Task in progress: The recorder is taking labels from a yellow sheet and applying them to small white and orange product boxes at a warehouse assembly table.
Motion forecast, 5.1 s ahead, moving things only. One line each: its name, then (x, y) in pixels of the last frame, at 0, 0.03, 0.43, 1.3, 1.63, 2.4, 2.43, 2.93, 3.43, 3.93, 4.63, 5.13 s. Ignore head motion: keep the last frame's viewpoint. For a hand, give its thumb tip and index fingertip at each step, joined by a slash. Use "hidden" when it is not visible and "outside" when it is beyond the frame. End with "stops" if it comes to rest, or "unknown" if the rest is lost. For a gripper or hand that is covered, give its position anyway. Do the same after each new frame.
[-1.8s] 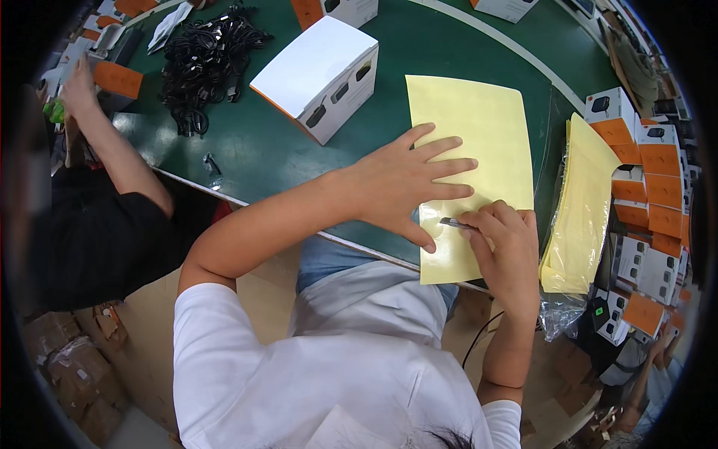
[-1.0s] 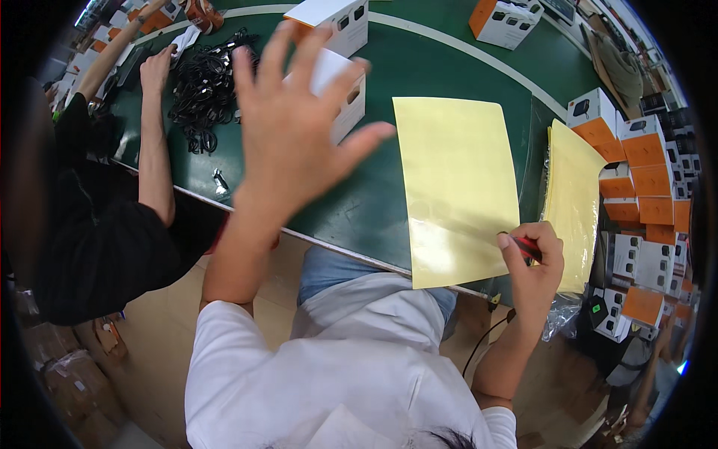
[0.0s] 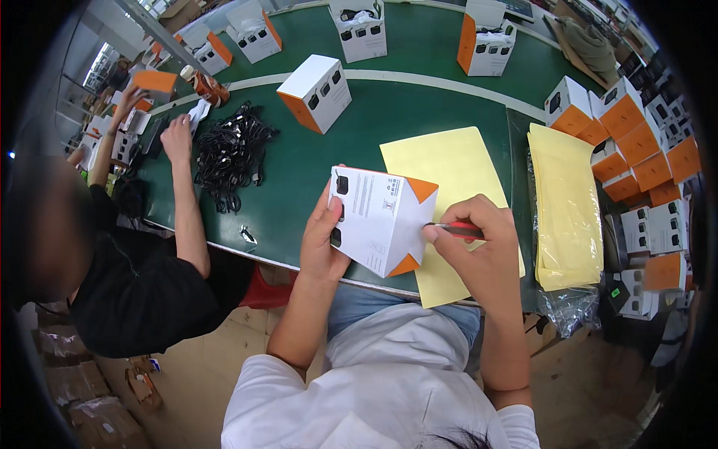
red utility knife: (462, 231) (461, 230) (456, 220) (482, 273) (488, 276) (530, 247) (527, 249) (472, 236) (468, 239) (486, 242) (468, 237) (478, 240)
white and orange product box: (381, 220) (382, 220) (384, 225) (526, 87) (539, 91) stops
white and orange product box: (314, 94) (314, 94) (314, 94) (314, 94) (314, 94) (364, 126) (369, 128) (378, 133) stops
left hand: (334, 197)/(344, 169) (336, 197)/(345, 169) (339, 201)/(351, 173) (547, 90)/(538, 59) (552, 74)/(534, 51) (355, 150)/(354, 102) (360, 151)/(361, 104) (441, 266)/(462, 205) stops
right hand: (429, 235)/(449, 230) (428, 235)/(449, 230) (419, 237)/(460, 226) (460, 270)/(467, 256) (475, 273)/(487, 241) (520, 251)/(521, 225) (518, 253)/(519, 229) (475, 240)/(469, 228) (463, 245)/(465, 234) (469, 243)/(476, 239) (460, 241)/(464, 233) (458, 239)/(470, 237)

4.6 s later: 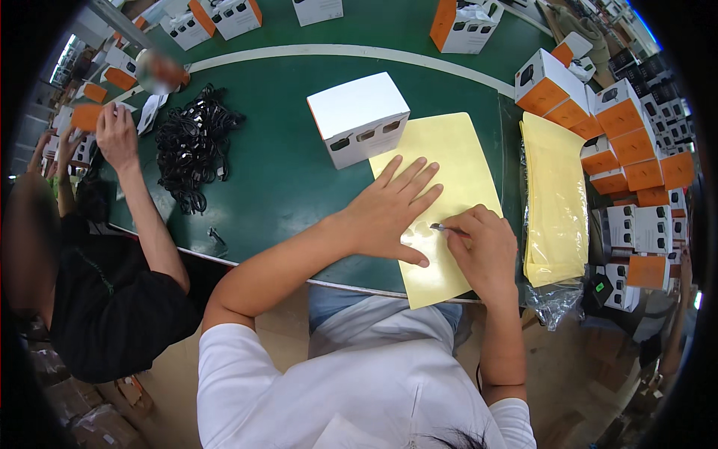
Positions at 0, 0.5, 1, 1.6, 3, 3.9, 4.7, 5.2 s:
red utility knife: (455, 230) (467, 235) (521, 229) (472, 188) (475, 216) (473, 206) (462, 225) (462, 227)
white and orange product box: (359, 119) (359, 119) (364, 122) (384, 188) (388, 220) (387, 225) (388, 232) (396, 220)
right hand: (448, 234)/(452, 226) (445, 233)/(458, 231) (493, 224)/(504, 222) (427, 185)/(447, 180) (443, 217)/(457, 208) (412, 214)/(455, 182) (426, 221)/(424, 205) (436, 227)/(433, 213)

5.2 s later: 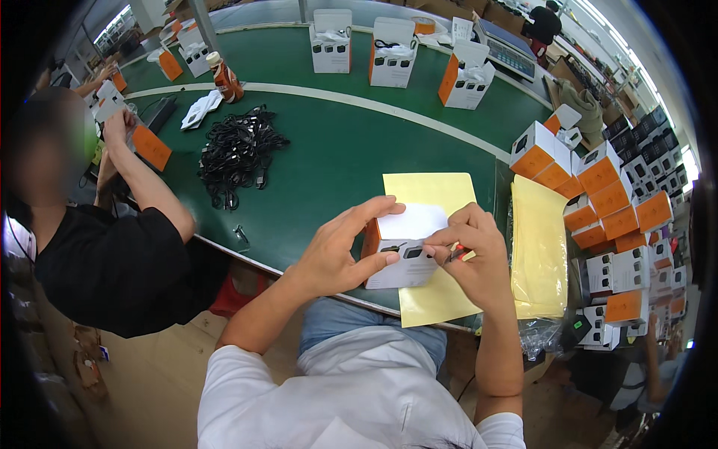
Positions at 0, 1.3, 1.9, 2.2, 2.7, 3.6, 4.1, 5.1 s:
red utility knife: (457, 251) (431, 251) (423, 250) (427, 247) (425, 249) (488, 269) (478, 256) (481, 256)
white and orange product box: (404, 245) (366, 173) (366, 173) (366, 173) (366, 173) (370, 176) (384, 224) (403, 207)
left hand: (391, 255)/(393, 196) (404, 285)/(425, 240) (407, 285)/(425, 242) (408, 285)/(427, 241) (407, 286)/(427, 242) (361, 184)/(367, 148) (343, 202)/(355, 183) (362, 180)/(366, 157)
right hand: (436, 251)/(435, 238) (437, 264)/(433, 255) (428, 266)/(426, 258) (431, 261)/(431, 254) (419, 266)/(427, 259) (458, 271)/(469, 269) (438, 254)/(450, 254) (453, 250)/(455, 255)

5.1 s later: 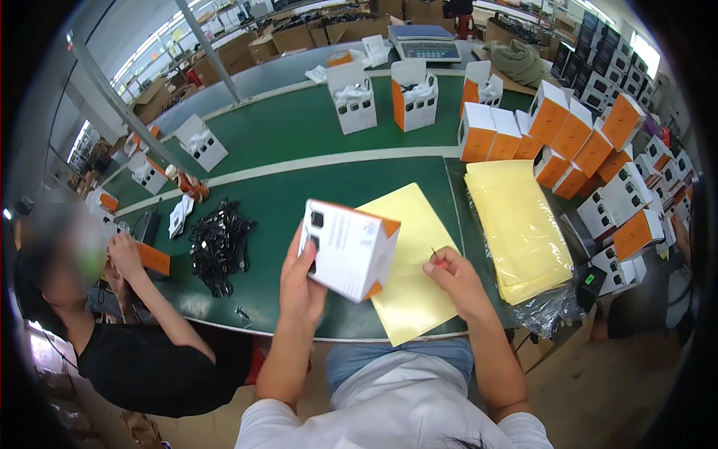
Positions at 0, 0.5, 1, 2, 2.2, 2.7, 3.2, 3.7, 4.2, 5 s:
red utility knife: (441, 264) (455, 282) (461, 270) (451, 259) stops
white and orange product box: (350, 249) (432, 133) (454, 138) stops
white and orange product box: (355, 106) (355, 106) (355, 106) (387, 98) (352, 111) (365, 247) (375, 242) (372, 240) (376, 248) (385, 255)
white and orange product box: (414, 101) (414, 101) (414, 101) (251, 208) (251, 197) stops
left hand: (311, 239)/(313, 215) (440, 128)/(414, 113) (426, 129)/(400, 99) (273, 236)/(235, 225) (301, 254)/(263, 229) (349, 271)/(334, 244) (354, 262)/(360, 245) (352, 272)/(360, 253) (344, 253)/(334, 225) (355, 270)/(364, 247)
right hand: (423, 265)/(429, 268) (451, 264)/(443, 244) (453, 284)/(467, 256) (375, 114)/(422, 83) (346, 154)/(402, 90) (369, 300)/(403, 246) (391, 268)/(397, 234) (388, 259)/(382, 236) (391, 262)/(383, 238) (382, 269)/(373, 238)

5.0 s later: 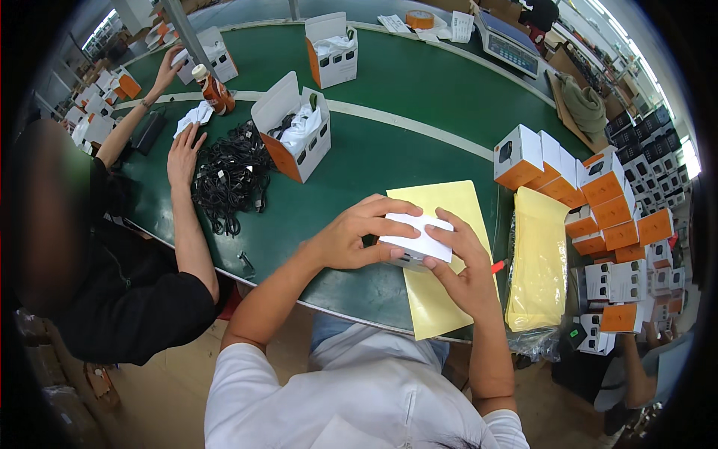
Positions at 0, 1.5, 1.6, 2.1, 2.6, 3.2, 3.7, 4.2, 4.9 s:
white and orange product box: (416, 240) (505, 194) stops
white and orange product box: (294, 132) (400, 239) (400, 241) (401, 246) (403, 243) (401, 244) (471, 201) stops
white and orange product box: (332, 55) (332, 55) (332, 55) (332, 55) (332, 55) (332, 55) (332, 55) (410, 141) (395, 262)
left hand: (398, 256)/(416, 236) (388, 280)/(384, 198) (383, 267)/(360, 222) (378, 235)/(391, 204) (387, 267)/(403, 236) (382, 271)/(395, 256) (400, 109)/(370, 69) (390, 176)/(379, 112) (390, 294)/(397, 270)
right hand: (425, 263)/(428, 230) (417, 263)/(423, 237) (413, 263)/(418, 236) (418, 259)/(431, 217) (421, 266)/(414, 239) (416, 273)/(409, 246) (460, 231)/(481, 212) (432, 272)/(447, 253) (413, 272)/(413, 250)

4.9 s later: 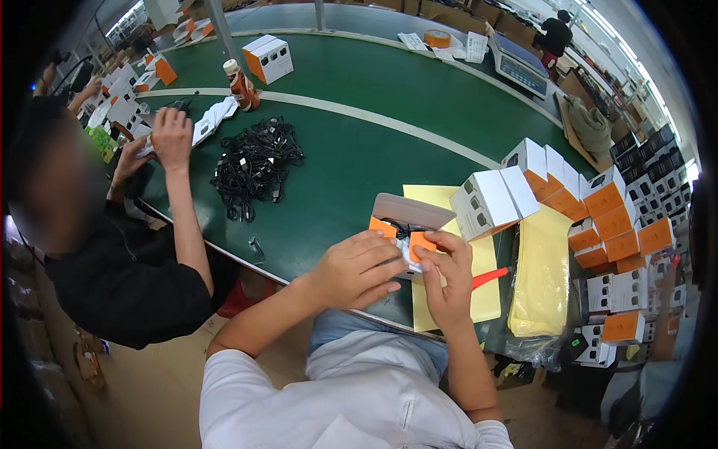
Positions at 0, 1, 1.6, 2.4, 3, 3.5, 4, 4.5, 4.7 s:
red utility knife: (487, 277) (487, 277) (487, 277) (487, 277) (487, 277) (487, 277) (487, 277) (470, 276) (460, 286)
white and orange product box: (516, 195) (516, 195) (516, 195) (516, 195) (516, 195) (512, 195) (366, 134) (377, 133) (377, 133)
white and orange product box: (482, 205) (482, 205) (482, 205) (482, 205) (482, 205) (478, 194) (333, 131) (343, 128) (343, 128)
white and orange product box: (406, 236) (403, 238) (394, 245) (396, 251) (376, 184) (445, 179) (291, 123) (305, 132) (305, 132)
yellow label sheet: (452, 258) (452, 258) (452, 258) (452, 258) (452, 258) (452, 258) (452, 258) (452, 258) (435, 250)
left hand: (397, 287)/(404, 263) (390, 276)/(395, 261) (377, 272)/(401, 246) (381, 285)/(395, 259) (376, 204)/(370, 169) (454, 198)/(443, 170) (309, 131)/(289, 116) (400, 214)/(402, 190) (414, 248)/(424, 234)
right hand: (420, 266)/(421, 245) (418, 263)/(428, 220) (412, 279)/(415, 239) (408, 283)/(414, 274) (502, 228)/(555, 195) (493, 216)/(514, 185) (360, 156)/(385, 127) (475, 286)/(475, 274) (468, 296)/(465, 284)

